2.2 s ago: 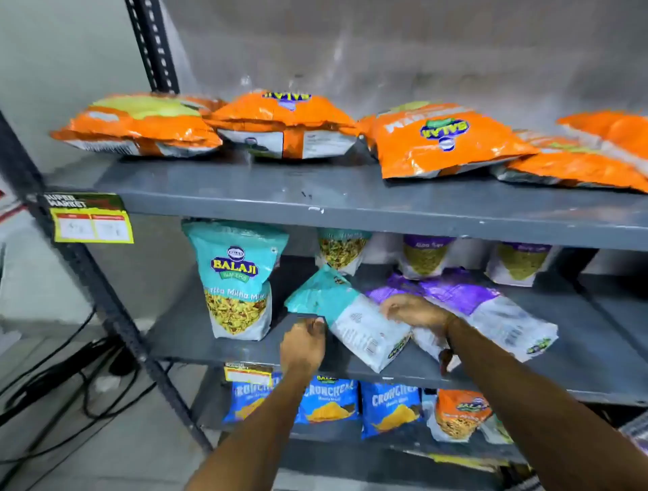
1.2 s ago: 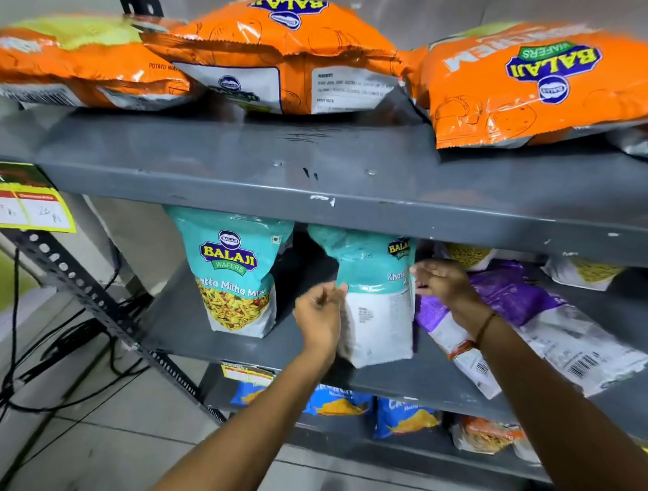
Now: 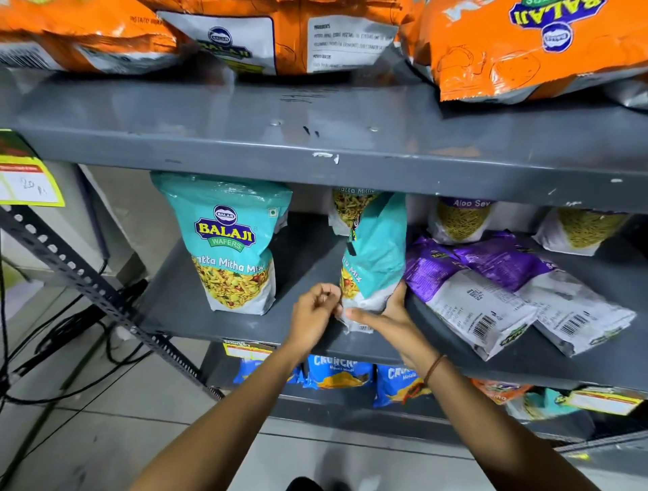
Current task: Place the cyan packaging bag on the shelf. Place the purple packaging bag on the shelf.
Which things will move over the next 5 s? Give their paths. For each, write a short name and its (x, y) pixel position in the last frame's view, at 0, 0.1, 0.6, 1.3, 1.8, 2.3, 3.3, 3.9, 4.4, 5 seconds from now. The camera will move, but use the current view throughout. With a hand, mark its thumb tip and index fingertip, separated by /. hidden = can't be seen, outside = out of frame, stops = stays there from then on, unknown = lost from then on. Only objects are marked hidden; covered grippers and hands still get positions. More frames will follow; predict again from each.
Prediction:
purple Aloo Sev bag: (464, 296) (464, 296) (464, 296) (464, 296) (464, 296) (476, 297) (480, 296) (536, 263) (523, 266) (528, 274)
left hand: (336, 294)/(343, 298) (344, 307)/(349, 306) (359, 288)/(336, 250) (357, 302)/(331, 273) (369, 316)/(329, 303) (447, 311)/(435, 323) (441, 302)/(444, 309) (463, 266)/(473, 266) (442, 258)/(468, 268) (475, 291)/(460, 258)
right hand: (344, 313)/(378, 272) (347, 306)/(385, 276) (382, 292)/(402, 267) (391, 277)/(382, 266) (405, 286)/(402, 267) (506, 287)/(500, 285) (493, 285)/(487, 285) (555, 287)/(551, 288) (492, 334)/(515, 306) (520, 304)/(528, 283)

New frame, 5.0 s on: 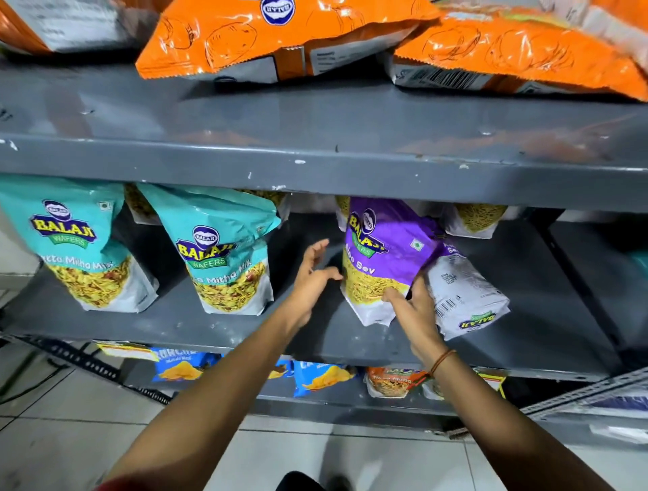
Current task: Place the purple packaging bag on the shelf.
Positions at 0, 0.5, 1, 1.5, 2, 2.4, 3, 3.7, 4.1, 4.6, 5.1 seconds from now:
purple Aloo Sev bag: (383, 260) (373, 257) stops
purple Aloo Sev bag: (461, 285) (461, 285) (444, 285) (426, 278) (446, 264) (477, 251) (508, 263) (519, 253) (511, 249) (516, 253) (527, 251)
left hand: (342, 278)/(335, 246) (357, 297)/(342, 265) (425, 316)/(421, 305) (423, 290)/(431, 303) (446, 293)/(453, 295) (452, 276)/(460, 275) (484, 316)/(503, 309) (522, 288)/(477, 244) (520, 286)/(480, 260) (528, 303)/(484, 276) (504, 326)/(461, 285)
right hand: (384, 290)/(393, 269) (399, 280)/(405, 289) (484, 275)/(482, 259) (477, 273)/(472, 287) (526, 272)/(523, 269) (550, 280)/(549, 277) (496, 329)/(524, 304) (547, 304)/(549, 291) (531, 300)/(537, 270) (524, 321)/(527, 283) (520, 321)/(550, 280)

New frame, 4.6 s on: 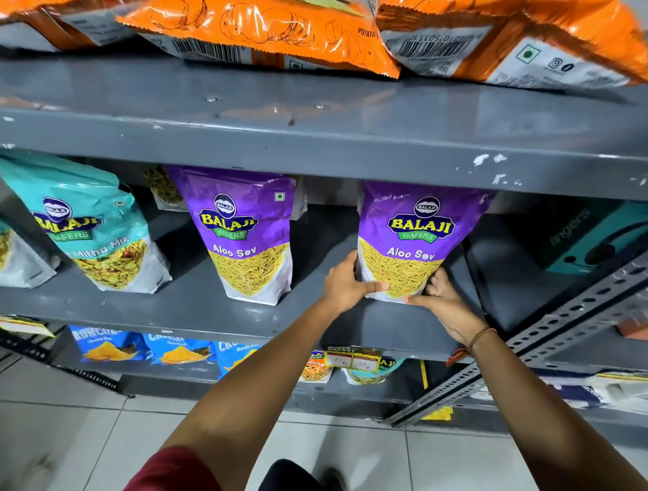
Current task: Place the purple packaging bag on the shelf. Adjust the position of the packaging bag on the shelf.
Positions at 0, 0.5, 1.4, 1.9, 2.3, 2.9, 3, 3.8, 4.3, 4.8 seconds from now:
cyan Balaji snack bag: (86, 225) (86, 225) (86, 225) (86, 225) (86, 225) (106, 225) (113, 224) stops
purple Aloo Sev bag: (241, 233) (241, 233) (256, 234) (270, 239) (273, 236) (287, 239) stops
purple Aloo Sev bag: (413, 240) (416, 238) (410, 261) (410, 261) (410, 261) (410, 261) (410, 261) (410, 261) hidden hidden
cyan Balaji snack bag: (18, 257) (18, 257) (18, 257) (18, 257) (18, 257) (18, 257) (18, 257) (18, 257) outside outside
left hand: (394, 285)/(370, 260) (372, 306)/(346, 269) (224, 289)/(202, 250) (246, 287)/(237, 261) (228, 290)/(216, 256) (96, 280)/(73, 245) (98, 285)/(94, 250) (54, 286)/(59, 261) outside outside
right hand: (404, 304)/(413, 268) (392, 303)/(429, 265) (258, 300)/(282, 269) (263, 297)/(292, 273) (254, 279)/(313, 247) (111, 296)/(153, 258) (115, 296)/(153, 268) (94, 288)/(152, 249) (2, 276)/(51, 247) (5, 271)/(41, 250)

